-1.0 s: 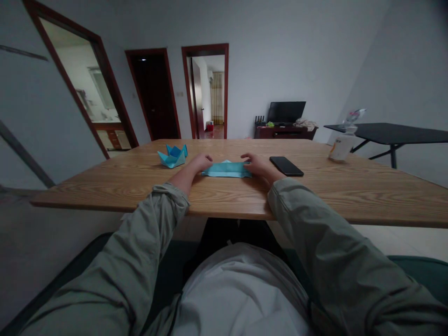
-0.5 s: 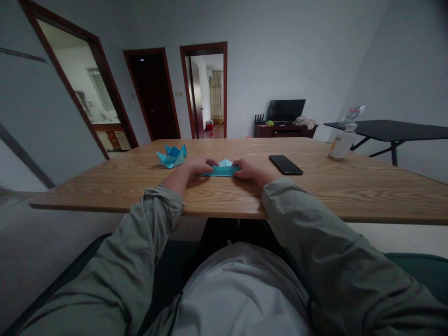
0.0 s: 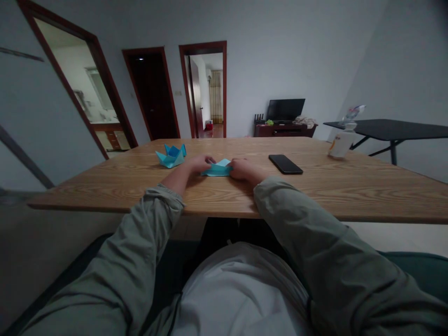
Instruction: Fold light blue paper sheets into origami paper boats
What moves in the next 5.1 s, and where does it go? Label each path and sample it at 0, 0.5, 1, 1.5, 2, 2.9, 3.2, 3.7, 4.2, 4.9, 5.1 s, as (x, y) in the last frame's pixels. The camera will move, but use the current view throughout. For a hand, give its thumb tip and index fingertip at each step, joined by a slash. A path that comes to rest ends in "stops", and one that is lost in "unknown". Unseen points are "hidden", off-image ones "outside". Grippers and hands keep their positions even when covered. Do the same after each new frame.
light blue origami paper: (220, 168) (217, 166) (220, 168) (221, 168) (220, 169) (227, 168) (227, 168) (226, 169) (226, 169) (225, 163) (224, 159)
left hand: (208, 169)/(215, 165) (205, 165)/(203, 159) (207, 172)/(214, 168) (207, 169)/(214, 166) (208, 169)/(217, 166) (210, 169)/(218, 165) (210, 168)/(218, 164) (215, 169)/(216, 165) (215, 173)/(212, 165) (215, 162)/(210, 163) (210, 156)/(208, 156)
right hand: (232, 172)/(228, 170) (231, 173)/(228, 168) (232, 172)/(224, 162) (232, 172)/(228, 171) (232, 172)/(228, 169) (244, 165)/(243, 161) (244, 165)/(240, 163) (240, 169)/(239, 167) (241, 170)/(240, 168) (240, 165)/(242, 169) (239, 158)/(238, 163)

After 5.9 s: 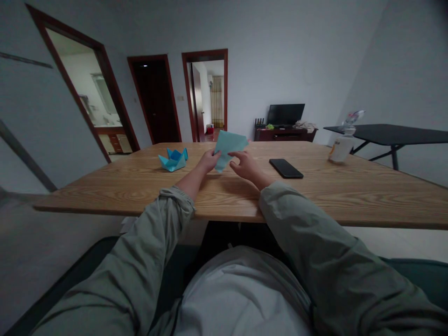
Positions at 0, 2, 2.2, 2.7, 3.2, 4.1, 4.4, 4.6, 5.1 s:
light blue origami paper: (228, 147) (228, 169) stops
left hand: (222, 152)/(224, 153) (216, 172)/(216, 173) (215, 167)/(215, 170) (211, 171)/(211, 163) (212, 172)/(211, 167) (212, 171)/(212, 172) stops
right hand: (232, 163)/(228, 155) (244, 175)/(241, 174) (246, 171)/(244, 171) (249, 171)/(245, 166) (249, 172)/(248, 167) (249, 173)/(247, 170) (250, 169)/(250, 163) (251, 167)/(252, 162) (250, 168)/(249, 169)

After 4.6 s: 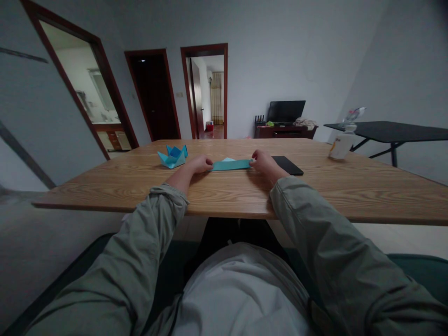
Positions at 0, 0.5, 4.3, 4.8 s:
left hand: (212, 169)/(213, 169) (212, 169)/(213, 169) (224, 156)/(227, 149) (227, 175)/(227, 166)
right hand: (252, 163)/(253, 158) (250, 165)/(250, 165) (240, 157)/(235, 152) (243, 171)/(236, 169)

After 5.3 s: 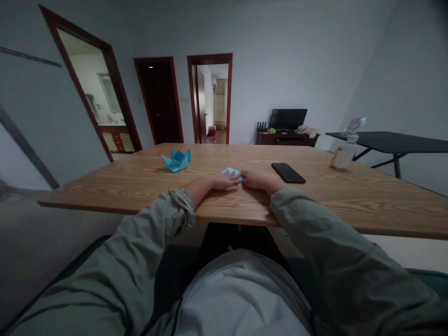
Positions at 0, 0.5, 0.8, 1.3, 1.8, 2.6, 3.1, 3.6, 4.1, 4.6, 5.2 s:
light blue origami paper: (232, 175) (233, 174) (231, 175) (233, 177) (233, 176) (234, 179) (235, 168) (234, 149) (241, 157) (238, 159) (239, 167)
left hand: (239, 184)/(241, 176) (236, 182)/(234, 172) (227, 179)/(230, 169) (226, 177)/(225, 179) (224, 173)/(227, 170) (233, 179)/(230, 167) (238, 163)/(234, 163) (232, 151)/(228, 150) (235, 164)/(237, 162) (235, 166)/(236, 165) (237, 168)/(237, 158)

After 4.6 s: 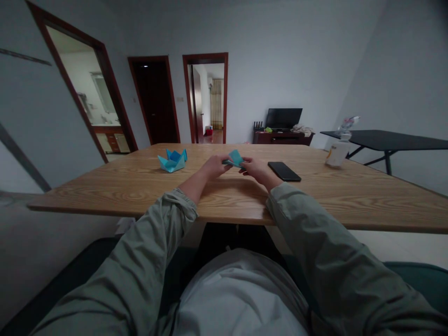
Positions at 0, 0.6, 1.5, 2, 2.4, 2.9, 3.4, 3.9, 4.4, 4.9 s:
left hand: (232, 166)/(233, 165) (233, 167)/(233, 157) (236, 164)/(230, 164) (231, 159)/(225, 160) (232, 153)/(226, 154) (236, 162)/(234, 154) (225, 160)/(230, 154) (227, 158)/(229, 151) (223, 153)/(228, 153) (229, 167)/(229, 158)

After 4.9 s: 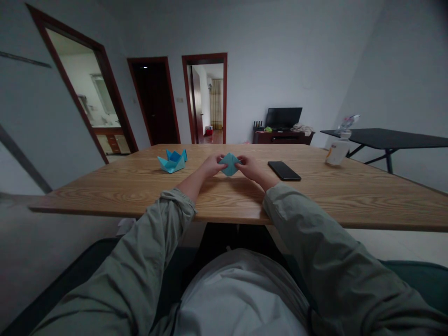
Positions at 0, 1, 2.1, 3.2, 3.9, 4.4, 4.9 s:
light blue origami paper: (230, 165) (230, 169) (228, 174) stops
left hand: (229, 167)/(229, 158) (231, 167)/(229, 161) (213, 171)/(223, 169) (214, 174)/(222, 174) (212, 174)/(222, 174) (217, 172)/(224, 171) (217, 156)/(222, 158)
right hand: (235, 165)/(232, 162) (234, 165)/(232, 164) (242, 172)/(236, 170) (241, 171)/(237, 173) (244, 170)/(239, 171) (244, 169)/(239, 166) (243, 162)/(246, 160)

